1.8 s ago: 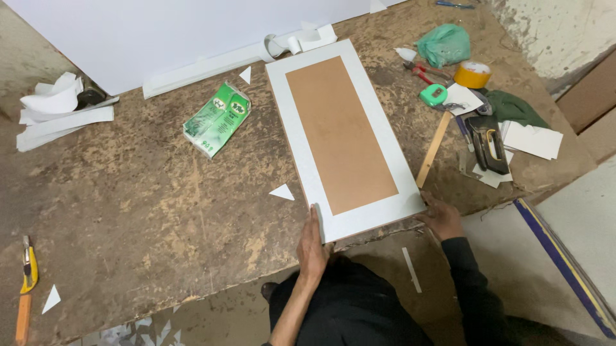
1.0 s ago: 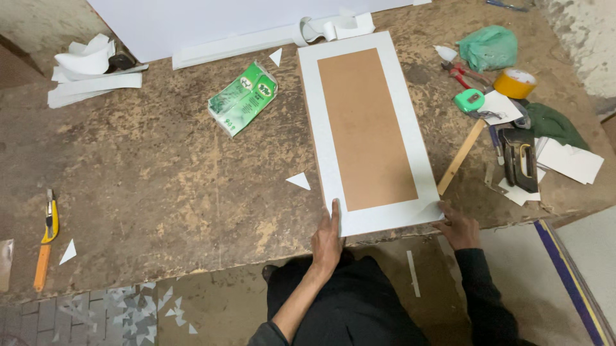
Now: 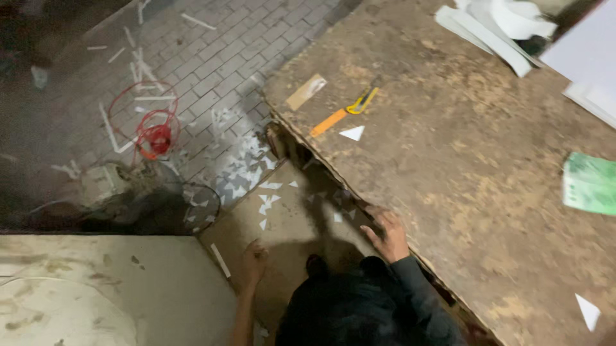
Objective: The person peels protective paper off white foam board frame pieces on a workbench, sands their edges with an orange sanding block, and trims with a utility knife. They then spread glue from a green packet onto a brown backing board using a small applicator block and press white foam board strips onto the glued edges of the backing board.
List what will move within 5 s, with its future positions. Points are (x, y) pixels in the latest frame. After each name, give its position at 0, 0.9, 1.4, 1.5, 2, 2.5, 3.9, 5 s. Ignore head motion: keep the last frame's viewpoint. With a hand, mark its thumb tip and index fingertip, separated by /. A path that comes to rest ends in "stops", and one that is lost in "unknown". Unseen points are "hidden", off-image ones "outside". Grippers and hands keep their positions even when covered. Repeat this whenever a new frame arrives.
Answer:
brown backing board: hidden (260, 91) (261, 83) (263, 85) (261, 80) (239, 73) (404, 220) (399, 217)
green glue packet: (591, 185) (591, 185) (591, 185) (591, 185) (591, 185) (591, 185) (591, 185) (547, 180)
small flat wooden glue applicator: (306, 91) (306, 91) (306, 91) (306, 91) (306, 91) (306, 91) (306, 91) (256, 168)
left hand: (269, 242)/(261, 230) (263, 114)/(262, 114) (266, 113)/(268, 111) (264, 108)/(267, 114) (261, 109)/(262, 103) (227, 107)/(232, 95) (307, 149)/(306, 132) (263, 177)/(263, 170)
right hand: (363, 228)/(368, 211) (306, 159)/(310, 140) (318, 182)/(316, 170) (315, 177)/(316, 169) (308, 186)/(318, 173) (291, 156)/(290, 143) (406, 274)/(410, 273) (521, 182)/(536, 195)

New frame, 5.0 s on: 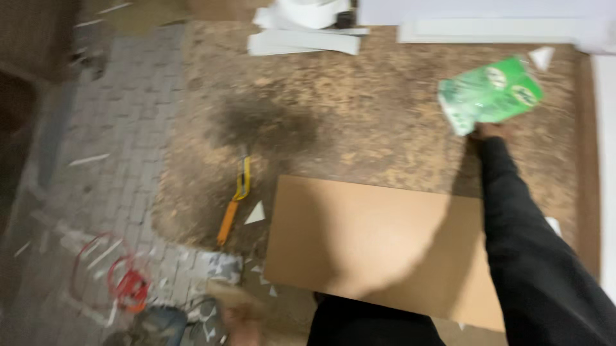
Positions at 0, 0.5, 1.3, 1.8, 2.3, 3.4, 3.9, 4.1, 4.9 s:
green glue packet: (489, 94) (374, 202) (352, 237) (349, 238) (346, 240) (344, 231) (343, 223) (358, 202) (439, 89)
small flat wooden glue applicator: (231, 296) (303, 267) (338, 246) (350, 255) (351, 278) (356, 282) (348, 287) (334, 282) (260, 305)
left hand: (245, 293)/(241, 283) (300, 285)/(300, 267) (323, 255)/(339, 241) (337, 258)/(348, 253) (337, 286)/(347, 279) (342, 288)/(349, 281) (335, 290)/(343, 285) (327, 295)/(332, 282) (265, 316)/(258, 307)
right hand: (470, 116)/(491, 118) (398, 214)/(401, 200) (364, 242)/(346, 226) (362, 243)/(347, 227) (362, 243)/(347, 228) (361, 237)/(349, 221) (365, 227)/(349, 209) (373, 208)/(364, 188) (449, 109)/(464, 92)

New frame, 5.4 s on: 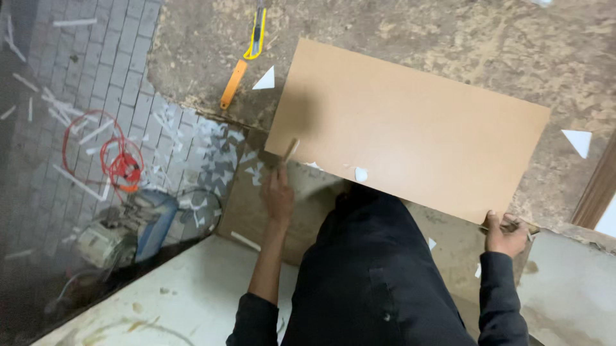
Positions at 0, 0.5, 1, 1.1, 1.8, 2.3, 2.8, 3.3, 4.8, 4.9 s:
small flat wooden glue applicator: (289, 154) (325, 161) (297, 150) (295, 149) (325, 159) (296, 144) (324, 150) (334, 163) (390, 175) (414, 193)
left hand: (282, 180)/(281, 163) (317, 180)/(318, 162) (298, 176)/(294, 157) (297, 169)/(294, 153) (309, 177)/(309, 158) (290, 164)/(288, 147) (314, 173)/(313, 157) (316, 182)/(320, 161) (392, 206)/(393, 188) (401, 212)/(404, 196)
right hand: (489, 206)/(506, 212) (487, 201)/(501, 203) (487, 206)/(494, 204) (487, 205)/(495, 203) (491, 200)/(497, 199) (493, 199)/(501, 198) (492, 198)/(501, 197) (489, 199)/(492, 199) (493, 215)/(471, 195) (494, 217)/(471, 194)

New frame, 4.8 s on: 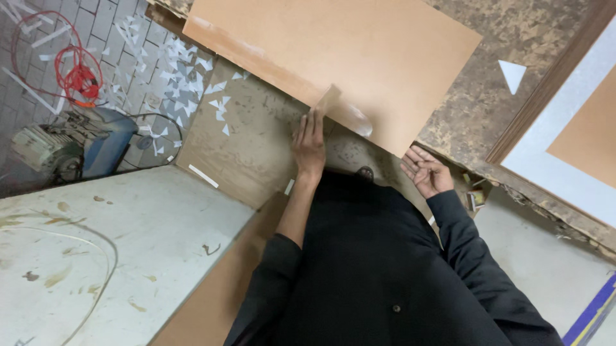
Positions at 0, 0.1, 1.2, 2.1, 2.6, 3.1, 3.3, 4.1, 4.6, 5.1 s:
brown backing board: (339, 46) (339, 43) (336, 41) (311, 21) (344, 21) outside outside outside outside outside
small flat wooden glue applicator: (326, 102) (345, 124) (334, 110) (238, 85) (176, 68) (198, 55) (217, 44) (220, 60) (239, 63) (205, 51)
left hand: (325, 137)/(327, 117) (331, 143)/(335, 125) (330, 140)/(330, 123) (227, 108)/(231, 89) (178, 87)/(183, 69) (195, 69)/(194, 59) (208, 69)/(209, 49) (210, 85)/(206, 64) (231, 93)/(232, 73) (208, 75)/(200, 55)
right hand: (420, 159)/(407, 139) (420, 161)/(407, 139) (429, 156)/(399, 137) (378, 87)/(372, 66) (295, 112)/(294, 101) (266, 118)/(264, 117) (315, 135)/(314, 107) (328, 128)/(317, 105) stops

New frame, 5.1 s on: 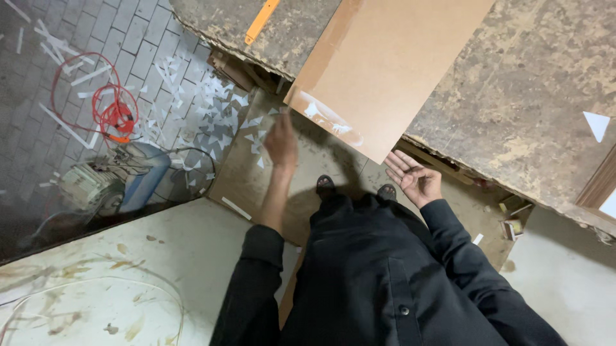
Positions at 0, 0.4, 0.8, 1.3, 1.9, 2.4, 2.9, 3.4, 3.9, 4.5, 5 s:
brown backing board: (393, 43) (387, 49) (388, 45) (395, 32) (424, 53) (408, 92) (410, 90) (401, 89) (400, 87) (395, 86) (391, 81)
small flat wooden glue applicator: (291, 101) (351, 130) (331, 124) (277, 163) (224, 152) (276, 90) (316, 126) (275, 88) (297, 91) (355, 125) (365, 139)
left hand: (290, 122)/(287, 104) (345, 160)/(346, 143) (329, 151)/(328, 135) (281, 173)/(277, 169) (227, 162)/(223, 153) (272, 108)/(269, 95) (296, 142)/(300, 125) (270, 108)/(267, 88) (298, 122)/(298, 103) (341, 149)/(343, 134) (352, 156)/(350, 141)
right hand: (417, 172)/(393, 150) (417, 167)/(388, 148) (418, 164)/(386, 147) (412, 120)/(386, 122) (368, 108)/(372, 99) (345, 110)/(337, 110) (478, 162)/(468, 155) (486, 177)/(478, 169) (482, 180)/(476, 173) (492, 182)/(475, 178) (488, 182)/(463, 176)

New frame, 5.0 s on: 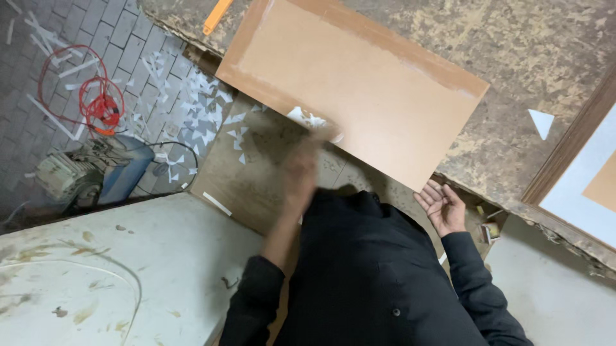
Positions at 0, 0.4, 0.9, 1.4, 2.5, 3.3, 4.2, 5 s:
brown backing board: (353, 79) (352, 84) (354, 87) (355, 91) (357, 84) (334, 25) (338, 20) (332, 31)
small flat wooden glue applicator: (323, 136) (387, 164) (325, 146) (387, 175) (231, 174) (232, 109) (300, 132) (336, 144)
left hand: (311, 152)/(309, 136) (363, 179)/(365, 162) (329, 167)/(329, 151) (393, 197)/(395, 180) (239, 190)/(230, 175) (230, 139)/(226, 121) (282, 147)/(278, 131) (310, 160)/(309, 143)
right hand: (447, 182)/(425, 176) (445, 182)/(425, 177) (444, 181)/(420, 176) (444, 183)/(415, 174) (423, 139)/(415, 124) (269, 124)/(269, 119) (372, 157)/(356, 141) (376, 151)/(351, 143)

